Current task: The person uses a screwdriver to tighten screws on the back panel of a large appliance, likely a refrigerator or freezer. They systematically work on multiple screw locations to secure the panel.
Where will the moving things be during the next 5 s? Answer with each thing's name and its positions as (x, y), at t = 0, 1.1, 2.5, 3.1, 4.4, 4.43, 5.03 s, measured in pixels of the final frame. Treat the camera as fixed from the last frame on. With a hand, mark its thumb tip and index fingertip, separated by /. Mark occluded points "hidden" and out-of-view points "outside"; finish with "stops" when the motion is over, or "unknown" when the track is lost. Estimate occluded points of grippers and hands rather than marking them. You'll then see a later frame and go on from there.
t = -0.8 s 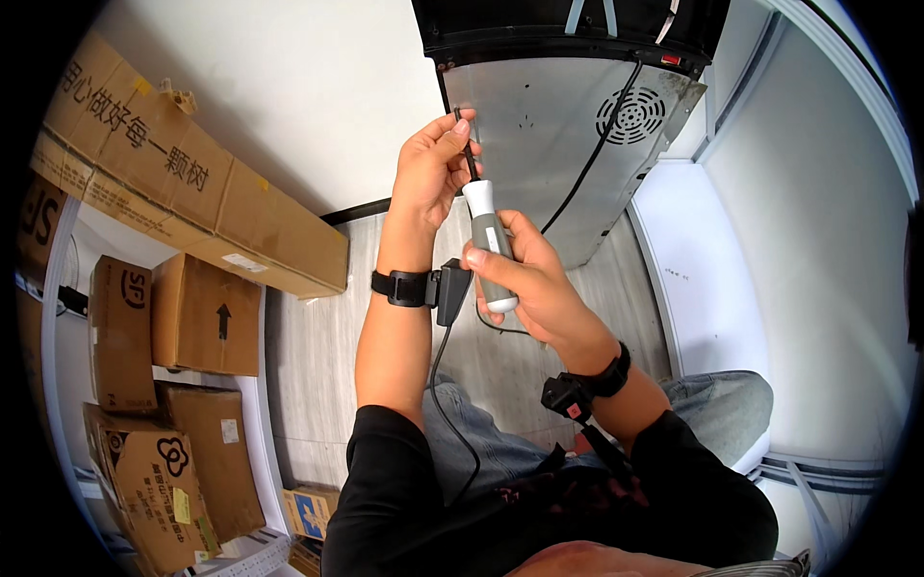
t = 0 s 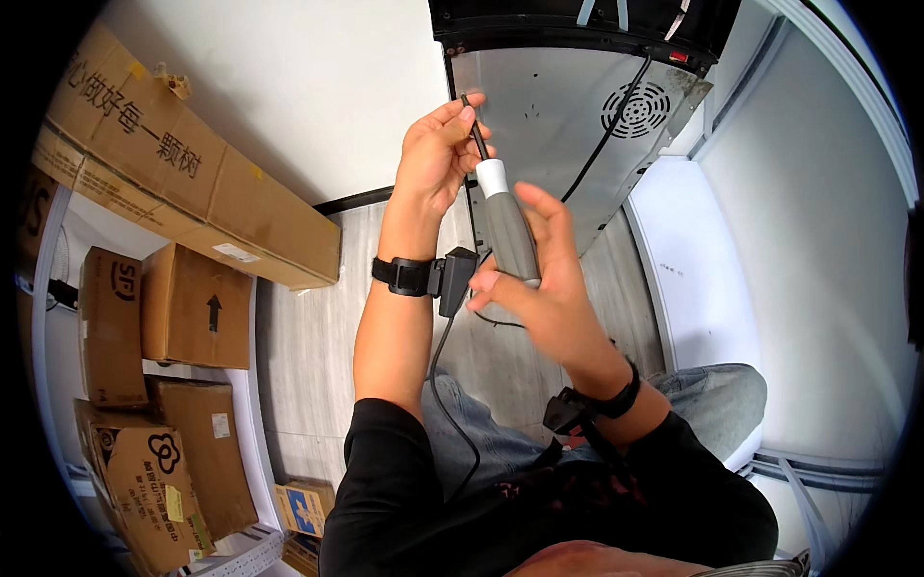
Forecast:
gray and white screwdriver: (497, 195) (482, 188) (503, 197) (513, 203) (527, 200) (526, 201) (651, 245)
small metal screw: hidden hidden (460, 95) (461, 97) (462, 96) (462, 96) (565, 140)
left hand: (467, 107)/(483, 101) (468, 108)/(482, 96) (470, 112)/(484, 99) (449, 100)/(483, 101) (454, 97)/(474, 105) (455, 97)/(474, 106) (560, 141)/(576, 154)
right hand: (486, 272)/(502, 206) (480, 261)/(496, 240) (514, 263)/(506, 258) (528, 266)/(521, 265) (542, 263)/(542, 260) (542, 264)/(542, 261) (661, 285)/(684, 282)

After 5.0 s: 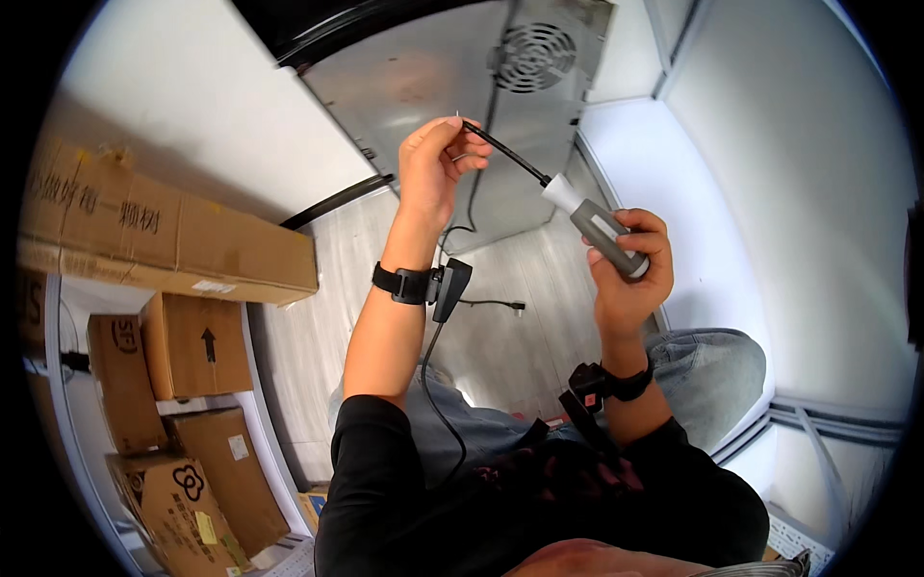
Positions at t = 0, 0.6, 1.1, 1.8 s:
gray and white screwdriver: (575, 206) (701, 225) (707, 237) (710, 221)
small metal screw: (458, 115) (652, 211) (659, 233) hidden
left hand: (451, 118)/(475, 126) (649, 212)/(651, 210) (658, 236)/(657, 231) (657, 244)/(660, 237)
right hand: (597, 249)/(621, 242) (693, 245)/(695, 230) (695, 246)/(699, 237) (704, 248)/(701, 210)

